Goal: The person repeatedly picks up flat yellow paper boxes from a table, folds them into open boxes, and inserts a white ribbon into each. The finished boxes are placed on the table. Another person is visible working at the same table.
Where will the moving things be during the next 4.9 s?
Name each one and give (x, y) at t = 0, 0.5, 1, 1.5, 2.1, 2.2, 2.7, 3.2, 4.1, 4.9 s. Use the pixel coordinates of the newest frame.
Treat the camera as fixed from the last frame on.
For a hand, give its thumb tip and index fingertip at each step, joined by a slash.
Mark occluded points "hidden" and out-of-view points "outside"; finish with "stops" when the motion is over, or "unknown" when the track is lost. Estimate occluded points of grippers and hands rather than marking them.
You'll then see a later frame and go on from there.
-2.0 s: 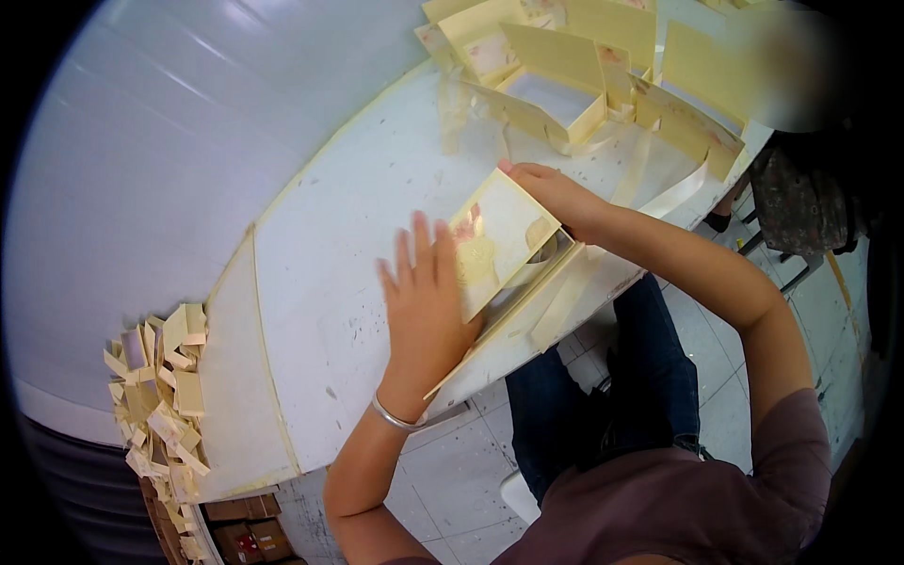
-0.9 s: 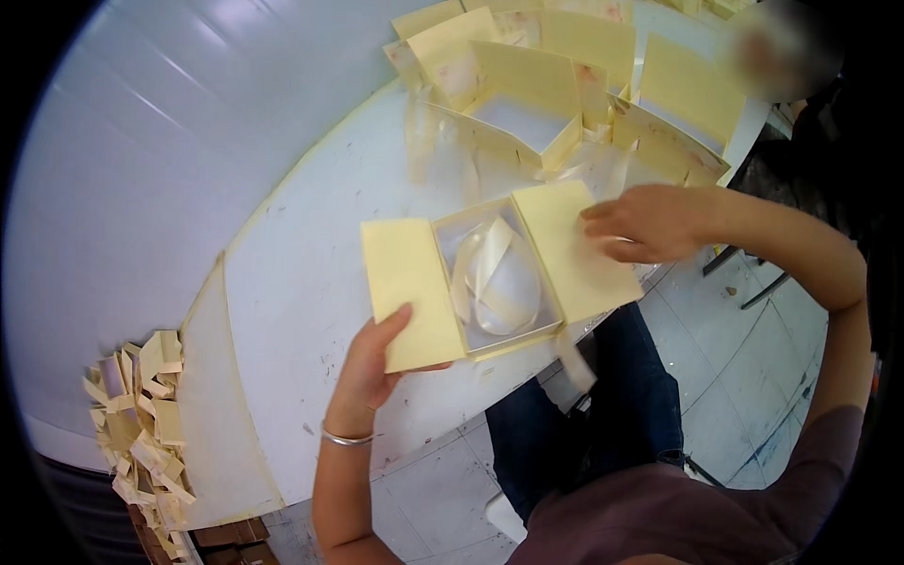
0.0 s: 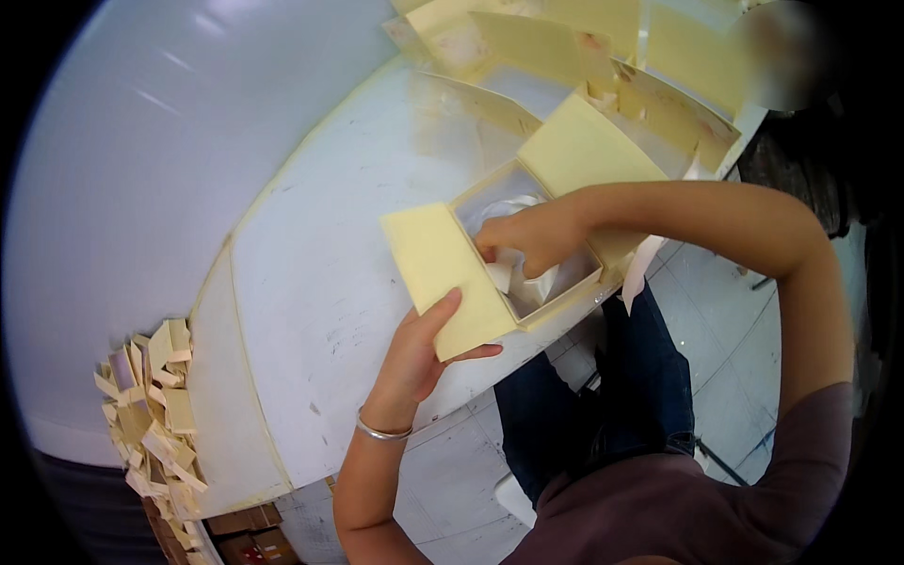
yellow gift box with two flaps: (520, 247) (514, 248) (523, 244) (522, 261) (522, 252) (521, 252) (523, 251) (520, 264) (540, 218) (538, 235)
white satin ribbon: (517, 268) (530, 110) (769, 124) (618, 157) (615, 150) (614, 149) (618, 149) (611, 150) (573, 148) (553, 204)
left hand: (455, 289)/(477, 285) (465, 305)/(486, 304) (469, 308)/(475, 292) (461, 332)/(464, 304) (453, 330)/(461, 308) (452, 331)/(460, 309) (390, 303)/(428, 279) (438, 299)/(439, 284) (328, 297)/(328, 301) (476, 304)/(494, 311)
right hand: (517, 273)/(488, 261) (596, 4)/outside (566, 88)/(543, 82) (498, 233)/(500, 238) (484, 239)/(496, 241) (488, 242)/(501, 242) (488, 239)/(497, 241) (473, 247)/(485, 252) (670, 94)/(623, 84) (607, 195)/(578, 200)

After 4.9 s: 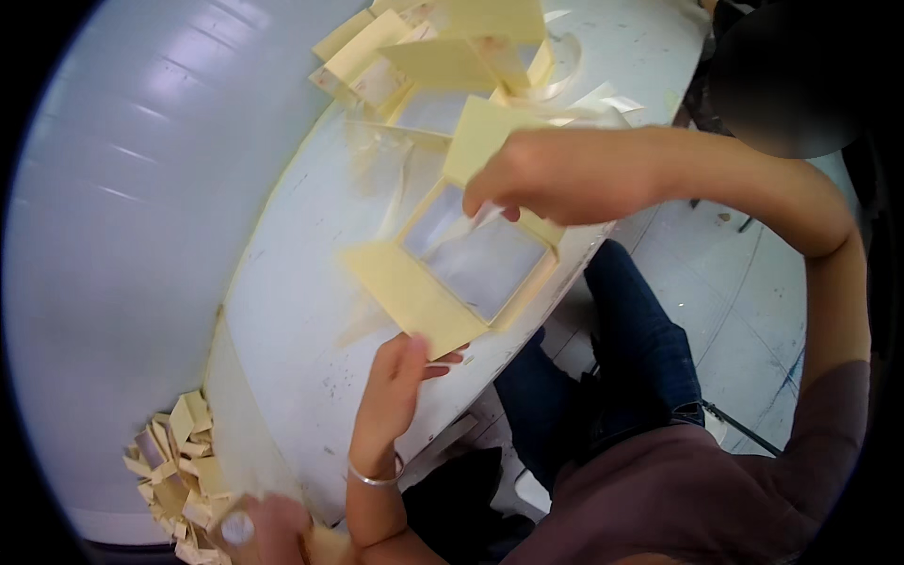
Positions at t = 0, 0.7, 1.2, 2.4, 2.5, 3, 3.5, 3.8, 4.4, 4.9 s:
yellow gift box with two flaps: (476, 254) (450, 258) (461, 253) (451, 254) (453, 251) (442, 263) (443, 265) (450, 260) (486, 230) (494, 198)
white satin ribbon: (473, 226) (537, 154) (526, 152) (528, 148) (528, 147) (527, 147) (531, 144) (528, 149) (412, 327) (419, 343)
left hand: (426, 334)/(453, 334) (437, 363)/(456, 324) (445, 364)/(465, 324) (428, 353)/(452, 323) (424, 351)/(451, 322) (438, 350)/(436, 332) (459, 347)/(448, 328) (468, 324)/(462, 303) (375, 371)/(374, 368) (357, 490)/(358, 486)
right hand: (525, 201)/(498, 214) (506, 275)/(508, 276) (505, 276)/(511, 279) (503, 281)/(494, 286) (501, 288)/(493, 291) (494, 294)/(483, 297) (497, 293)/(492, 298) (487, 295)/(474, 303) (518, 339)/(517, 300) (552, 209)/(544, 145)

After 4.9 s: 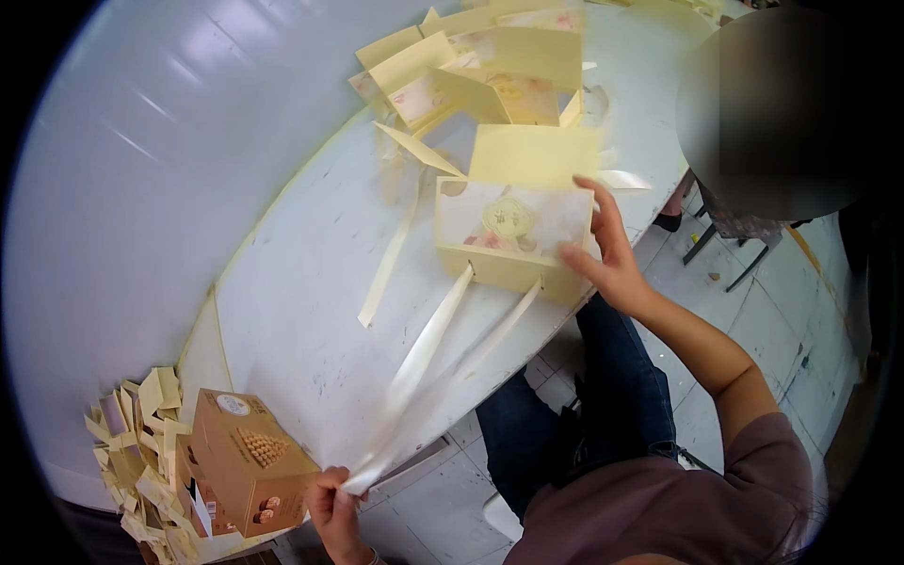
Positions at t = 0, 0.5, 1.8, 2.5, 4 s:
yellow gift box with two flaps: (516, 229) (515, 236) (505, 256) stops
white satin ribbon: (424, 353) (327, 268) (416, 79) (414, 80) (479, 210)
left hand: (344, 489)/(344, 485) (51, 396)/(42, 295) (456, 181)/(491, 208) (477, 196)/(506, 216) (476, 216)/(473, 196)
right hand: (570, 246)/(570, 189) (544, 179)/(523, 178) (383, 7)/(403, 89) outside/(394, 46) (489, 227)/(465, 235)

